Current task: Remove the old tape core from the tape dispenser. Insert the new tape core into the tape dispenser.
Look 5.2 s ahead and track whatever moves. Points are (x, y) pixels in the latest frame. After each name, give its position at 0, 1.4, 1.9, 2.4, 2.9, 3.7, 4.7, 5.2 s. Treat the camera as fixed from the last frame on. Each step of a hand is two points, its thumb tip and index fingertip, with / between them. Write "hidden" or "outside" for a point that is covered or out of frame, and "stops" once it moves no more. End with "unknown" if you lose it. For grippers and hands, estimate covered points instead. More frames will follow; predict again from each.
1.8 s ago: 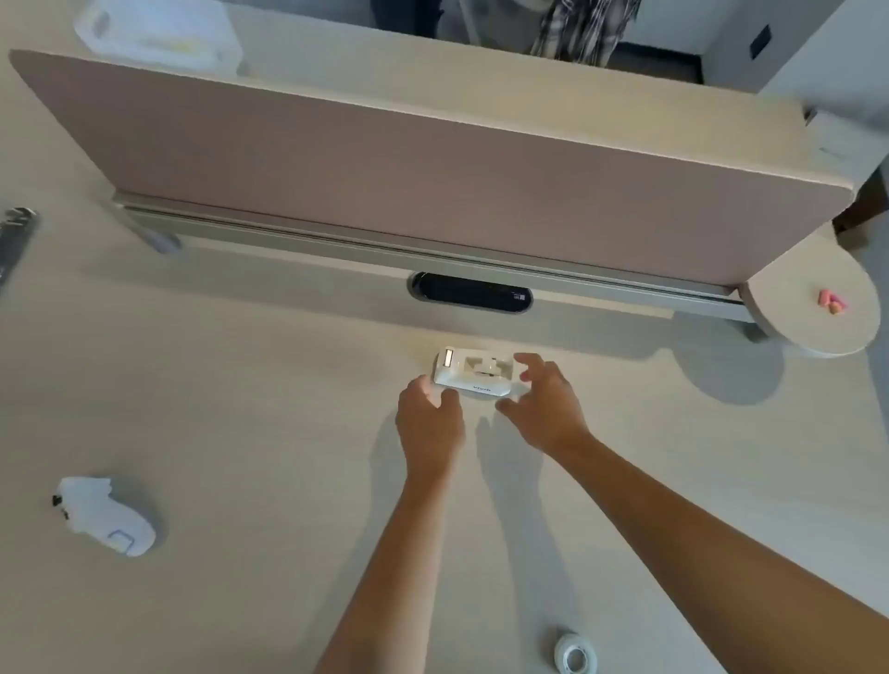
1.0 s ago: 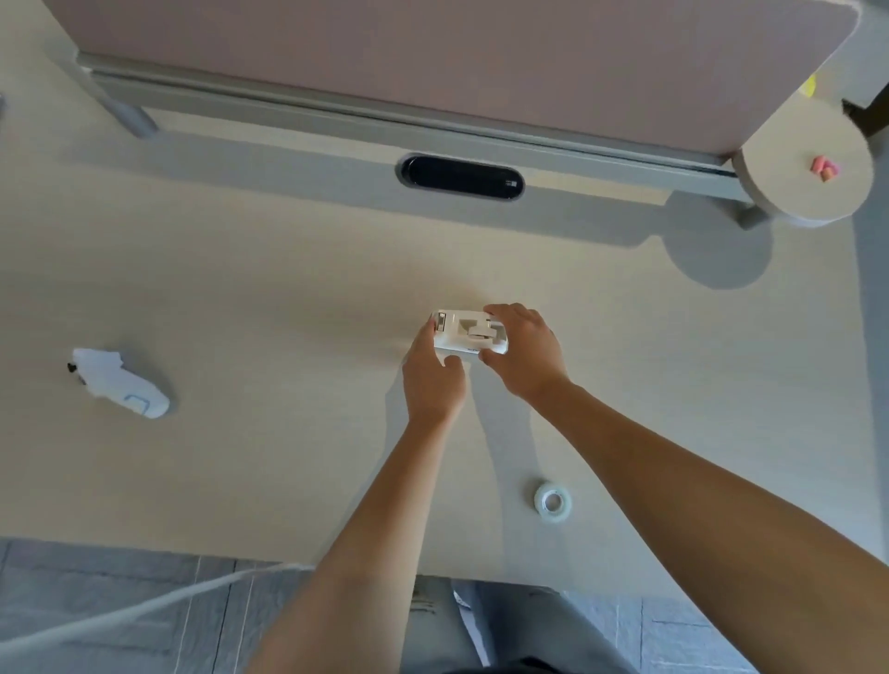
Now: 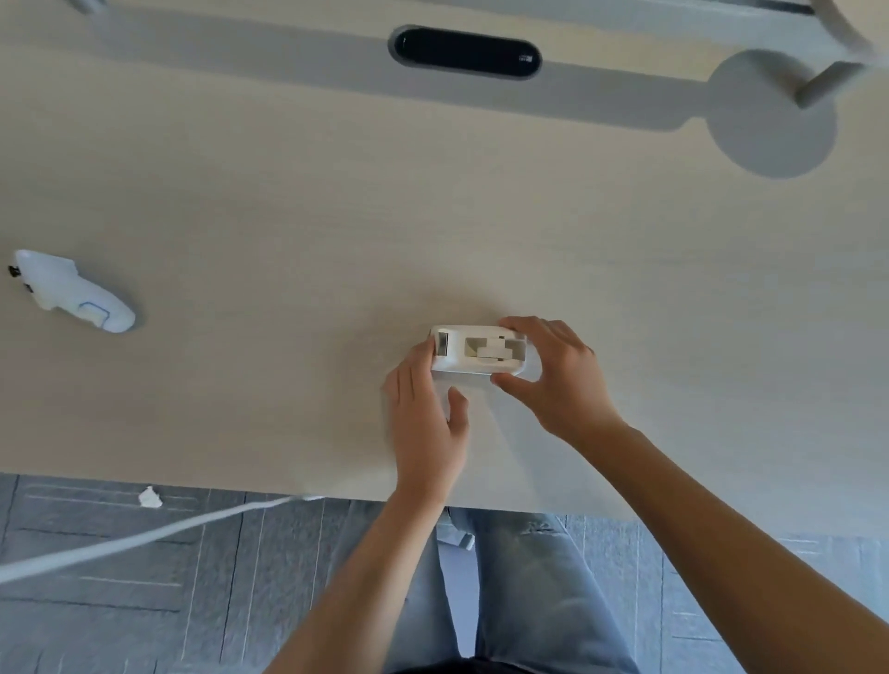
white tape dispenser: (479, 350) (475, 386) stops
empty white tape core ring: (495, 352) (496, 397) (483, 394) (510, 384) (514, 481) (517, 529) (522, 513) (485, 519)
square white plastic spindle: (495, 346) hidden hidden (511, 377) (517, 468) (519, 508) (526, 486) (499, 491)
left hand: (449, 391)/(428, 345) (455, 430)/(469, 395) (457, 426)/(464, 390) (460, 431)/(462, 395) (493, 474)/(502, 468) (504, 493)/(508, 501) (510, 478)/(517, 466) (478, 480)/(481, 489)
right hand: (499, 380)/(507, 328) (501, 402)/(497, 387) (493, 392)/(487, 385) (522, 375)/(515, 368) (536, 459)/(525, 448) (540, 526)/(523, 505) (545, 505)/(528, 484) (498, 502)/(502, 482)

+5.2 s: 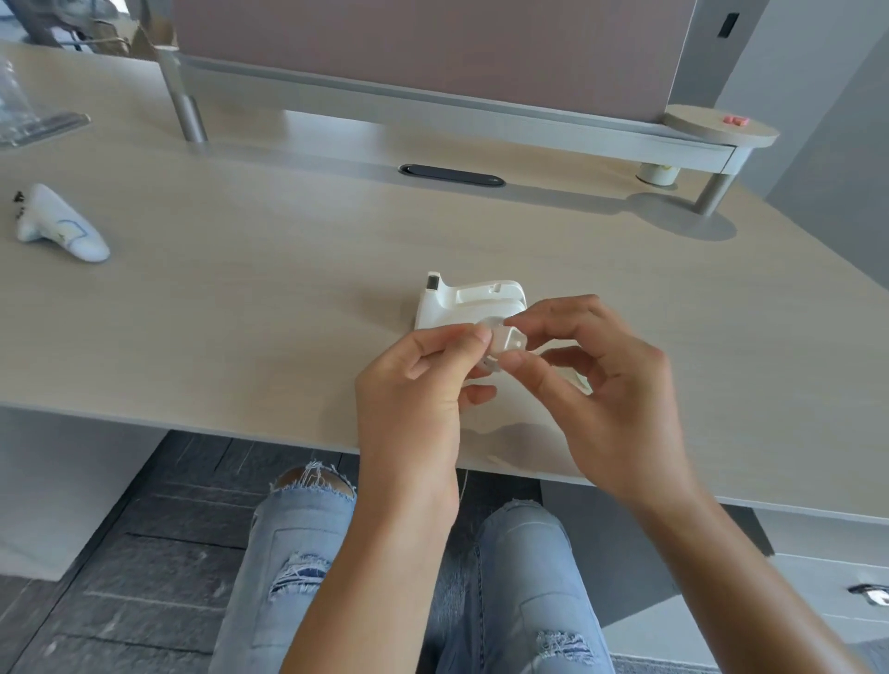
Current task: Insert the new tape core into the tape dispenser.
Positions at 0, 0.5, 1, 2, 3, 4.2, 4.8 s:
empty white tape core ring: (493, 343) (306, 338) (296, 334) (308, 337) stops
square white plastic spindle: (510, 341) (431, 319) (437, 326) (706, 389) (665, 362) (601, 359) (609, 364)
roll of clear tape: (595, 371) (595, 371) (595, 371) (619, 373) (643, 353) (598, 357) (606, 360)
left hand: (479, 334)/(484, 338) (282, 324)/(299, 317) (274, 318)/(288, 336) (609, 351)/(579, 370) (627, 370)/(641, 352) (588, 373)/(599, 335) (594, 378)/(607, 339)
right hand: (510, 354)/(512, 333) (427, 325)/(432, 307) (437, 340)/(436, 313) (706, 392)/(703, 374) (675, 371)/(681, 341) (632, 358)/(621, 343) (633, 363)/(629, 350)

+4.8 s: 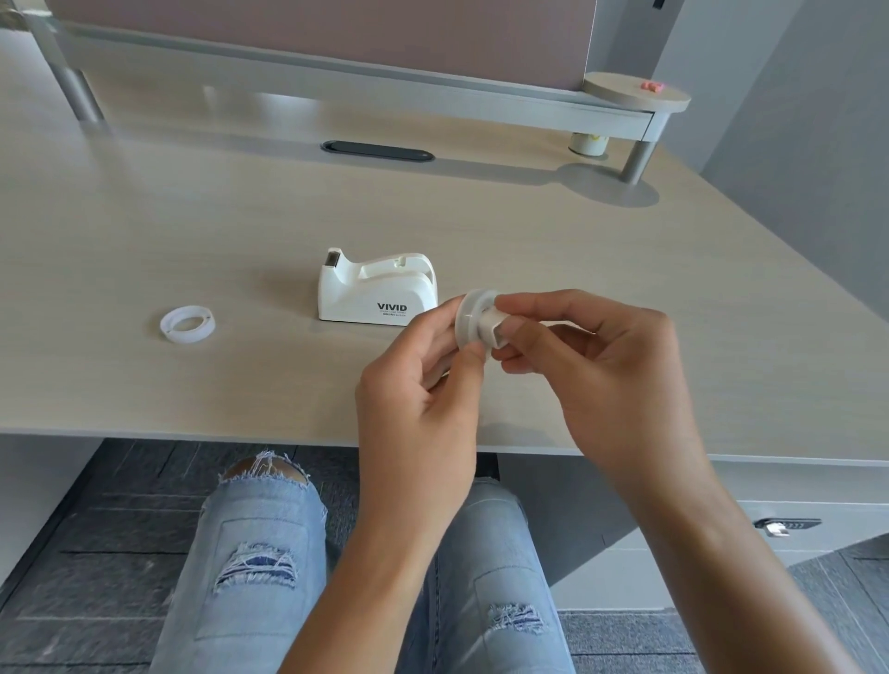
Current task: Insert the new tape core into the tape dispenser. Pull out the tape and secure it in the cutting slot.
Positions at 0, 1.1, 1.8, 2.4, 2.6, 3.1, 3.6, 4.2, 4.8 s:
square white plastic spindle: (493, 328) (505, 323) (496, 336) (491, 318) (496, 326) (493, 330) (493, 335) (495, 339) (512, 322)
roll of clear tape: (479, 322) (491, 318) (481, 330) (483, 313) (492, 321) (491, 329) (490, 334) (493, 339) (497, 322)
left hand: (480, 344)/(489, 303) (498, 344)/(502, 301) (481, 343)/(497, 308) (492, 324)/(492, 304) (495, 334)/(487, 319) (484, 338)/(484, 327) (484, 340)/(483, 327) (486, 340)/(488, 330) (460, 336)/(488, 326)
right hand: (517, 326)/(511, 312) (530, 331)/(522, 304) (516, 337)/(503, 313) (519, 326)/(503, 325) (516, 326)/(508, 324) (523, 328)/(510, 326) (519, 332)/(509, 327) (520, 335)/(510, 328) (537, 318)/(527, 317)

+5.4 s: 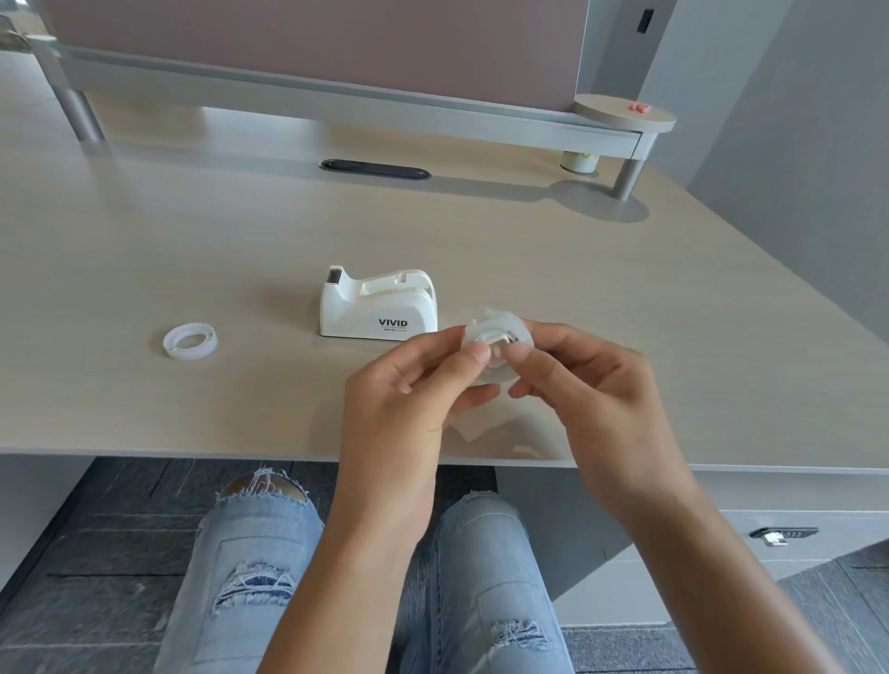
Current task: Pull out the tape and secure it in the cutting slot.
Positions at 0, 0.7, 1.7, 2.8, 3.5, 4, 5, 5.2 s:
square white plastic spindle: (499, 349) (492, 359) (430, 258) (412, 262) (419, 263) (406, 267) (400, 281) (398, 284)
roll of clear tape: (497, 346) (493, 356) (429, 255) (412, 255) (420, 263) (410, 266) (401, 274) (398, 278)
left hand: (483, 352)/(491, 338) (472, 362)/(483, 349) (367, 284)/(363, 269) (395, 249)/(390, 231) (402, 243)/(411, 251) (370, 306)/(369, 279) (381, 322)/(380, 294) (384, 321)/(380, 294)
right hand: (520, 354)/(495, 343) (507, 359)/(490, 347) (428, 257)/(435, 234) (416, 263)/(423, 253) (427, 265)/(424, 257) (409, 272)/(417, 261) (399, 279)/(402, 264) (406, 280)/(399, 269)

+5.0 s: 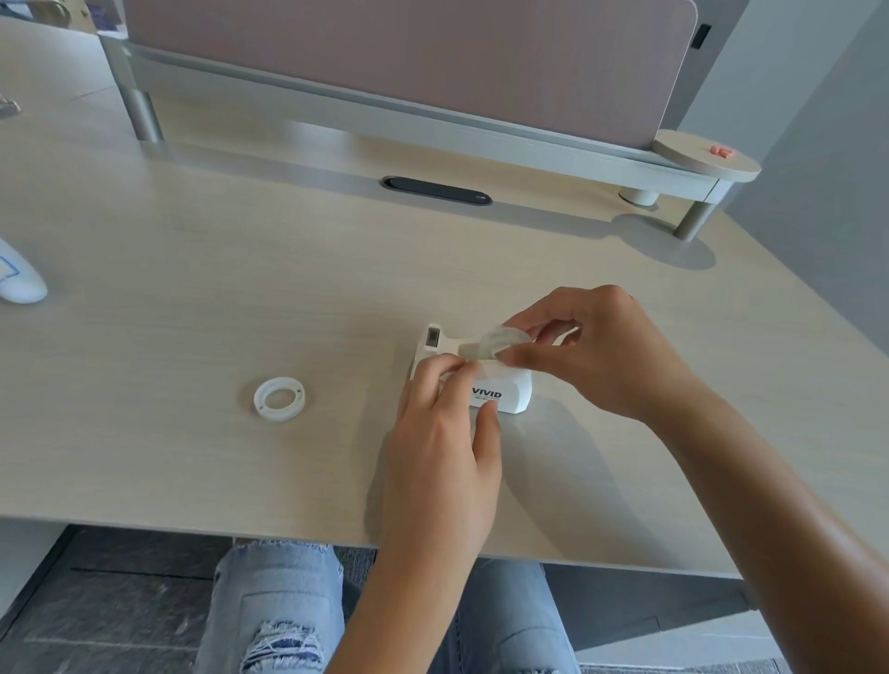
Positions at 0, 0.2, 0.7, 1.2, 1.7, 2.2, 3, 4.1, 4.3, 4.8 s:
left hand: (485, 399)/(483, 367) (488, 399)/(482, 367) (491, 398)/(481, 363) (489, 405)/(479, 367) (486, 407)/(481, 369) (471, 336)/(471, 329) (470, 322)/(484, 331) (421, 321)/(424, 297) (397, 323)/(401, 298) (366, 328)/(372, 311)
right hand: (505, 353)/(507, 336) (510, 354)/(500, 339) (510, 357)/(511, 345) (505, 355)/(501, 349) (512, 358)/(512, 344) (509, 354)/(513, 340) (500, 378)/(510, 318) (477, 383)/(491, 333) (478, 383)/(492, 329) (499, 385)/(514, 327)

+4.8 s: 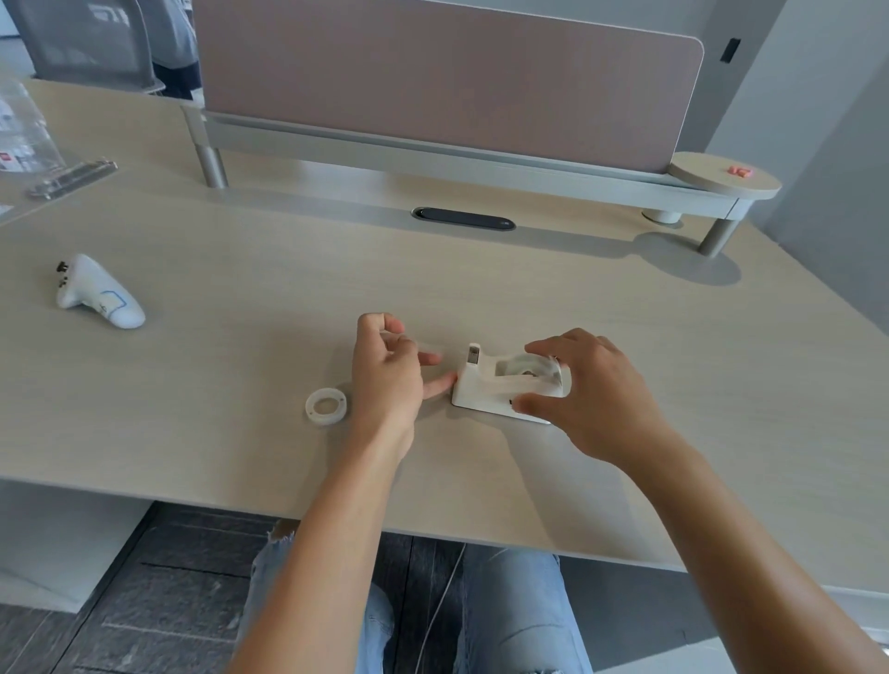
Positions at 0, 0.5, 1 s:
roll of clear tape: (529, 368) (508, 368) hidden
left hand: (398, 346)/(403, 331) (396, 360)/(398, 341) (428, 384)/(451, 347)
right hand: (515, 395)/(529, 343) (495, 333)/(507, 328) (479, 347)/(492, 332)

